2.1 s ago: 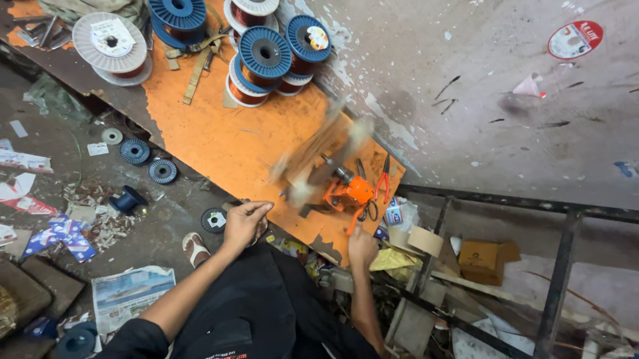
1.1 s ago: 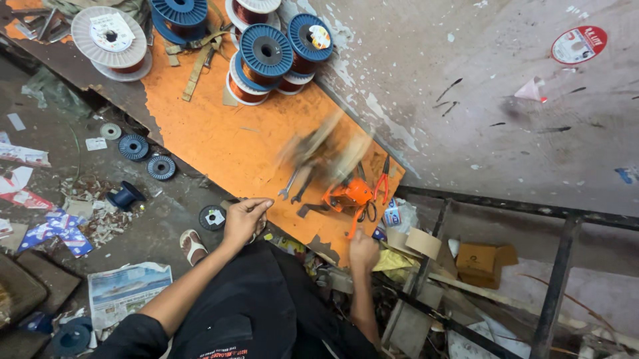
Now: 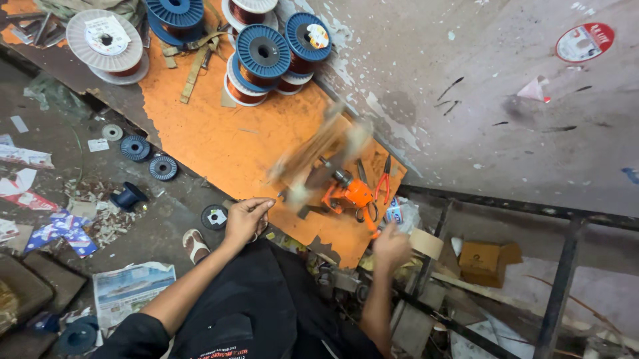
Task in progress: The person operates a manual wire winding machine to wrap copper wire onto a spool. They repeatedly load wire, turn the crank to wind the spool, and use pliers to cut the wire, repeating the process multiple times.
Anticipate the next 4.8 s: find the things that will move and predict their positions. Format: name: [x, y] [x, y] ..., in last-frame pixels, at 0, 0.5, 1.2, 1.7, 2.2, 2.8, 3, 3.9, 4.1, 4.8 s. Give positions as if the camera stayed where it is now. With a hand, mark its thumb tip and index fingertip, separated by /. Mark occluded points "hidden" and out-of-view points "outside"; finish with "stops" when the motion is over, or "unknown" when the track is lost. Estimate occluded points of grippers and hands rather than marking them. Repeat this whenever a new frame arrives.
wooden winding frame with copper coil: [321, 158] [326, 154] [316, 161] [324, 153] [321, 153] [329, 154] [325, 152] [321, 150] [317, 153] [328, 144]
orange winder crank handle: [370, 225] [379, 191] [389, 191] [355, 221] [390, 188] [357, 223] [371, 223] [373, 194] [362, 200] [358, 208]
left hand: [269, 203]/[273, 204] [268, 202]/[273, 202] [266, 202]/[271, 203] [268, 203]/[273, 204] [266, 201]/[271, 201] [270, 201]/[274, 200] [270, 201]/[274, 200] [271, 199]/[275, 198] [273, 200]/[276, 199] [284, 203]/[286, 204]
right hand: [392, 220]/[390, 236] [372, 183]/[370, 191] [413, 175]/[407, 188] [357, 220]/[359, 228] [409, 171]/[406, 184] [358, 224]/[352, 233] [383, 225]/[377, 231] [370, 182]/[373, 192] [360, 193]/[366, 195] [355, 200]/[359, 208]

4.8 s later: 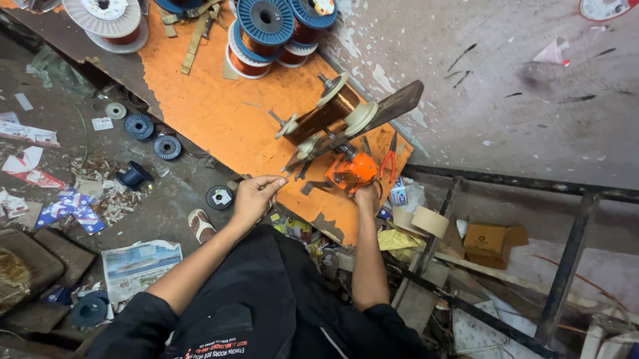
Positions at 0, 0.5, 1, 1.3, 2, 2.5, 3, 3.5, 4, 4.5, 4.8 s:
wooden winding frame with copper coil: [329, 122] [315, 135] [272, 142] [272, 127] [283, 119] [274, 112] [289, 123] [295, 128] [289, 116] [290, 121] [296, 126]
orange winder crank handle: [359, 187] [361, 172] hidden hidden hidden hidden hidden hidden hidden hidden hidden
left hand: [282, 181]/[284, 182] [256, 193]/[259, 193] [222, 202]/[221, 197] [169, 121]/[168, 119] [134, 30]/[133, 32] [216, 130]/[213, 124] [278, 160]/[275, 157] [282, 156]/[283, 130] [280, 154]/[276, 144] [292, 152]/[288, 142] [289, 137]/[291, 128]
right hand: [357, 179]/[361, 188] [353, 161]/[351, 161] [284, 127]/[285, 121] [273, 137]/[278, 132] [292, 134]/[295, 132] [283, 155]/[285, 146] [318, 183]/[317, 172] [347, 149]/[349, 142] [309, 129]/[295, 115] [307, 135]/[300, 130] [304, 150]/[303, 146]

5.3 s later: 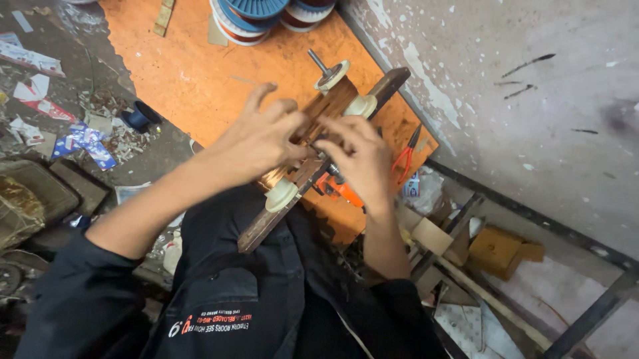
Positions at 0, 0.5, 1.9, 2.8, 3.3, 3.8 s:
wooden winding frame with copper coil: [312, 135] [308, 138] [306, 125] [343, 95] [329, 110] [334, 105]
orange winder crank handle: hidden hidden [370, 202] [348, 195] [354, 204] [388, 205]
left hand: [292, 157]/[304, 153] [313, 143]/[318, 126] [240, 130]/[266, 138] [210, 231]/[215, 226] [216, 218]/[221, 212] [238, 207]/[244, 203]
right hand: [329, 143]/[332, 124] [324, 145]/[328, 128] [400, 186]/[404, 177] [335, 201]/[355, 192] [341, 208]/[356, 207] [420, 195]/[410, 205]

